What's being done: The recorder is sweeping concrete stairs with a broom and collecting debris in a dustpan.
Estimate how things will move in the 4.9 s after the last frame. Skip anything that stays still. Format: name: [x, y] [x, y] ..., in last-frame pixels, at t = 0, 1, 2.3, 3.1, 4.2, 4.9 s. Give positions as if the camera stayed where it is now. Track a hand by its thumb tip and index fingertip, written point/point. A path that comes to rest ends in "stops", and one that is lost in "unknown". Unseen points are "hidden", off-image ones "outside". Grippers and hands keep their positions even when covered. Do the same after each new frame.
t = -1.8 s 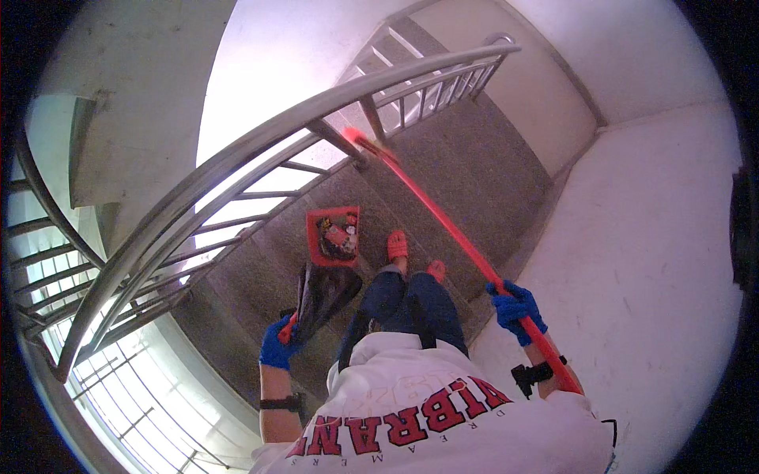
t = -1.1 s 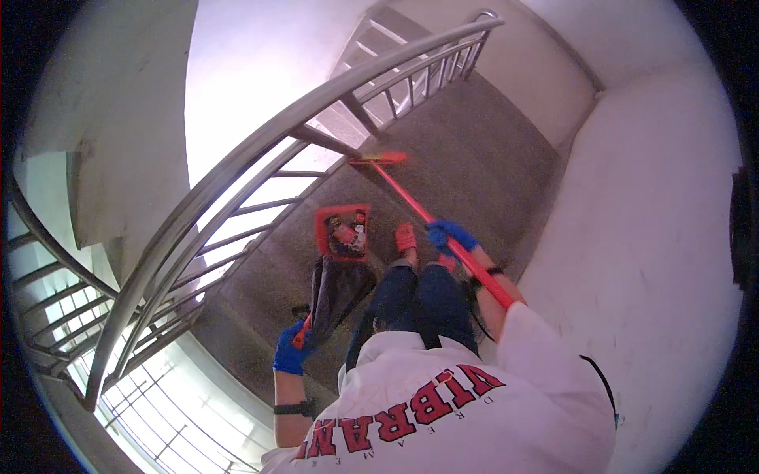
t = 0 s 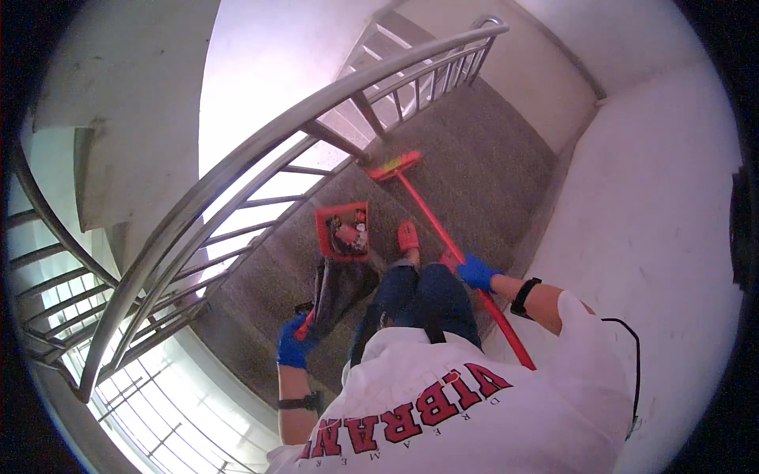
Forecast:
red broom: [435, 224] [436, 237] [416, 241] [464, 268] [503, 290] [545, 330]
red long-handled dustpan: [343, 235] [376, 239] [354, 248] [351, 251] [349, 256] [372, 262]
black plastic bag: [342, 289] [358, 293] [344, 303] [344, 303] [342, 302] [357, 310]
left hand: [302, 319]/[315, 312] [310, 321]/[321, 317] [304, 329]/[317, 323] [304, 327]/[314, 323] [319, 332]/[319, 322] [309, 317]/[320, 319]
right hand: [452, 266]/[459, 270] [453, 285]/[453, 281] [427, 283]/[428, 278] [478, 302]/[482, 308] [531, 314]/[535, 322] [552, 352]/[554, 352]

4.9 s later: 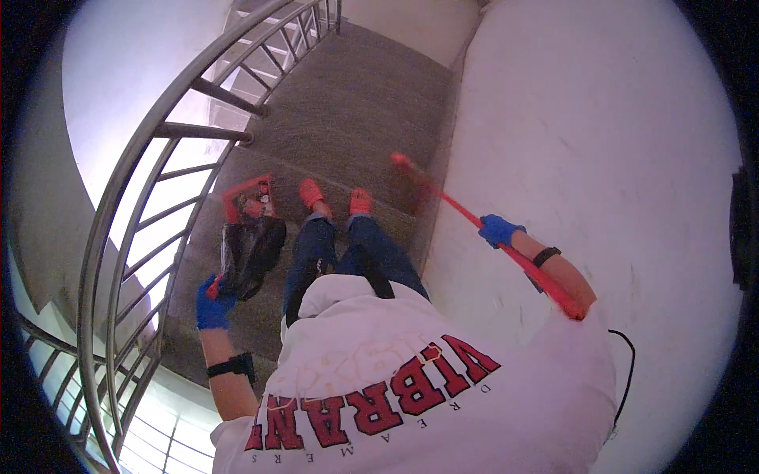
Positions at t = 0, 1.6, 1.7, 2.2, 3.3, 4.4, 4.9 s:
red broom: [463, 212] [477, 204] [474, 208] [470, 139] [447, 127] [478, 135] [473, 148]
red long-handled dustpan: [249, 203] [275, 176] [274, 173] [297, 124] [304, 106] [321, 118] [328, 113]
black plastic bag: [253, 252] [272, 243] [271, 240] [288, 172] [301, 145] [313, 160] [320, 154]
left hand: [212, 275]/[223, 274] [232, 267]/[239, 262] [228, 264]/[237, 259] [253, 179]/[264, 177] [280, 174]/[279, 166] [284, 187]/[279, 180] [303, 185]/[296, 173]
right hand: [481, 234]/[485, 233] [502, 224]/[505, 224] [500, 224]/[503, 224] [492, 171]/[492, 176] [468, 139]/[468, 144] [489, 157]/[493, 159] [492, 167]/[496, 169]

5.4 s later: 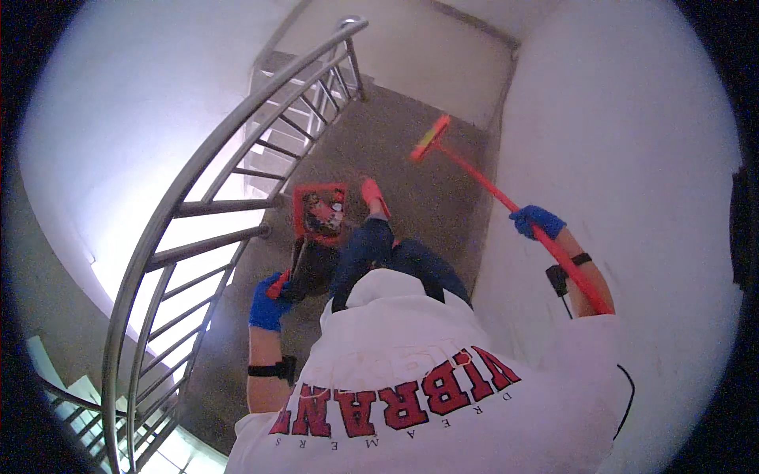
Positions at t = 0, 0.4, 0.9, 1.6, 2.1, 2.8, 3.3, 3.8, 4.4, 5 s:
red broom: [490, 186] [386, 146] [408, 155] [477, 179] [515, 208] [519, 200] [525, 148] [437, 97] [435, 97] [503, 133]
red long-handled dustpan: [319, 214] [315, 183] [297, 176] [326, 167] [348, 163] [341, 164] [355, 149] [361, 121] [370, 106] [370, 109]
black plastic bag: [311, 268] [306, 221] [289, 215] [324, 206] [343, 203] [340, 204] [352, 193] [357, 145] [362, 127] [371, 129]
left hand: [288, 281]/[291, 275] [281, 238]/[289, 235] [266, 236]/[272, 238] [282, 233]/[289, 232] [301, 219]/[313, 218] [302, 223]/[308, 219] [318, 209]/[325, 206] [338, 156]/[342, 154] [346, 138]/[350, 141] [354, 144]/[354, 142]
right hand: [521, 213]/[515, 218] [408, 153]/[402, 158] [438, 166]/[437, 173] [505, 193]/[502, 200] [535, 221]/[541, 222] [536, 214]/[541, 214] [538, 169]/[539, 173] [466, 111]/[462, 116] [459, 108]/[460, 114] [524, 144]/[528, 146]

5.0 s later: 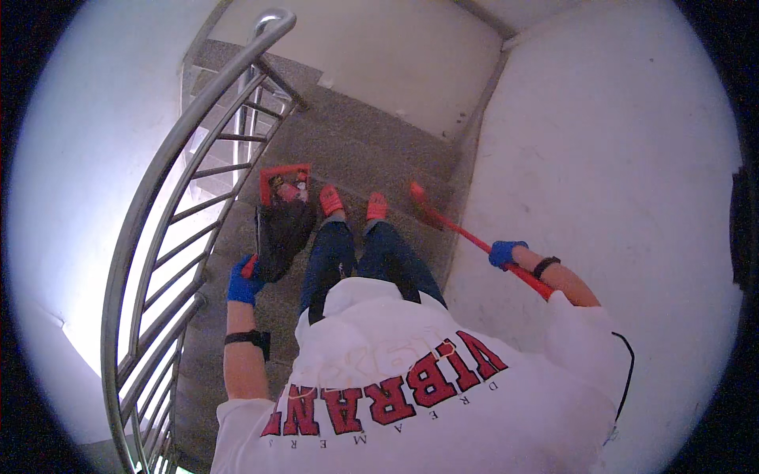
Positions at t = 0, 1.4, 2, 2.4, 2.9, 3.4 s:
red broom: [471, 237] [469, 250] [483, 213] [450, 218] [379, 156] [483, 219]
red long-handled dustpan: [286, 188] [342, 166] stops
black plastic bag: [283, 236] [292, 239] [312, 232] [394, 193] [486, 181] [465, 80]
left hand: [262, 269]/[262, 261] [291, 273]/[291, 270] [325, 252]/[326, 243] [394, 234]/[395, 214] [435, 181]/[437, 173] outside
right hand: [497, 261]/[502, 263] [495, 273]/[501, 274] [497, 229]/[495, 233] [454, 212]/[447, 219] [447, 187]/[439, 184] [465, 171]/[459, 167]

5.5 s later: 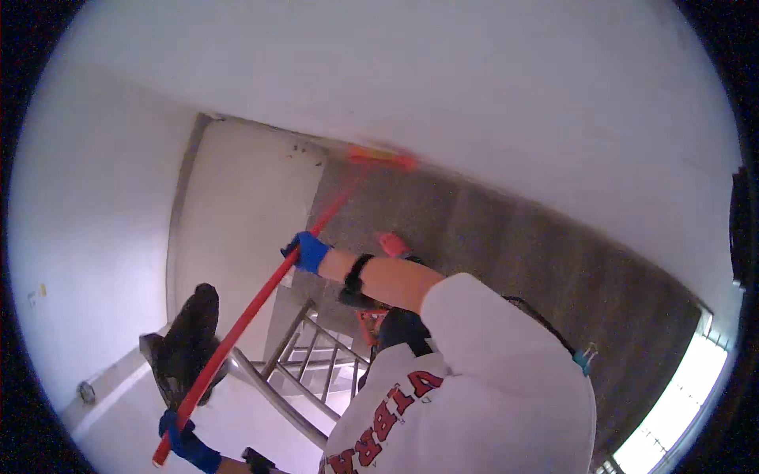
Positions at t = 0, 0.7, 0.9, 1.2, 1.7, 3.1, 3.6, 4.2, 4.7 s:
red broom: [294, 255] [317, 275] [294, 228] [276, 228] [300, 241] [328, 292] [376, 195] [369, 177] [323, 251]
black plastic bag: [185, 346] [241, 312] [238, 267] [239, 264] [243, 304] [324, 409] [322, 394] [335, 384] [348, 379]
left hand: [169, 404]/[171, 401] [191, 388]/[195, 384] [221, 338]/[220, 335] [219, 343]/[221, 343] [230, 345]/[232, 336] [324, 443]/[326, 437] [320, 431]/[322, 424] [335, 426]/[335, 418] [337, 395]/[337, 390]
right hand: [300, 230]/[301, 234] [340, 251]/[344, 253] [316, 194]/[319, 194] [292, 208]/[291, 213] [295, 221]/[295, 225] [330, 289]/[337, 290] [382, 197]/[393, 198] [373, 182]/[384, 179] [341, 229]/[348, 232]

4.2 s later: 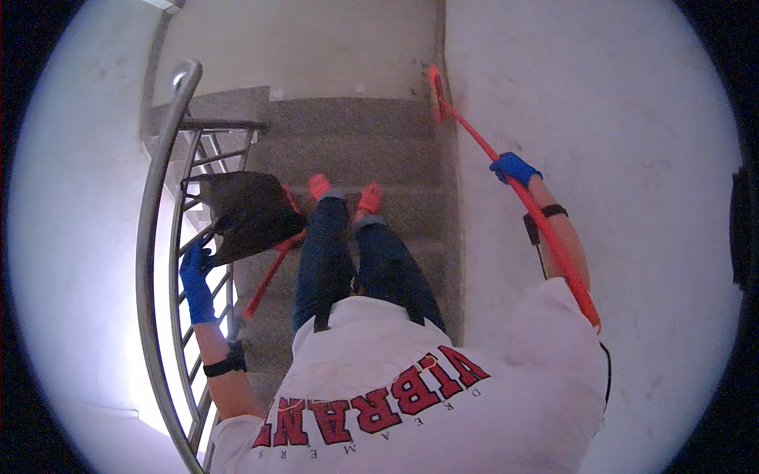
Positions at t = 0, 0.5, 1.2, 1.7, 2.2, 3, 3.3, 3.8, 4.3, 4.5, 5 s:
red broom: [493, 155] [405, 130] [327, 75] [308, 88] [359, 85] [363, 104] [358, 101] [348, 98] [341, 111] [356, 106] [345, 111]
black plastic bag: [249, 214] [243, 223] [235, 177] [260, 180] [254, 177] [285, 157] [279, 149] [286, 156] [280, 167] [280, 172] [277, 177]
left hand: [197, 253]/[201, 244] [214, 223]/[217, 219] [221, 227]/[227, 224] [235, 206]/[241, 203] [244, 209]/[249, 206] [267, 181]/[271, 181] [266, 185]/[272, 187] [277, 193]/[282, 193] [270, 193]/[276, 193] [270, 195]/[276, 195] [271, 205]/[277, 204]
right hand: [492, 160]/[495, 168] [446, 144]/[444, 152] [342, 75]/[341, 82] [329, 88]/[326, 94] [433, 92]/[444, 101] [420, 124]/[431, 133] [410, 121]/[418, 130] [388, 115]/[397, 126] [379, 126]/[386, 136] [419, 121]/[430, 124] [423, 127]/[438, 129]

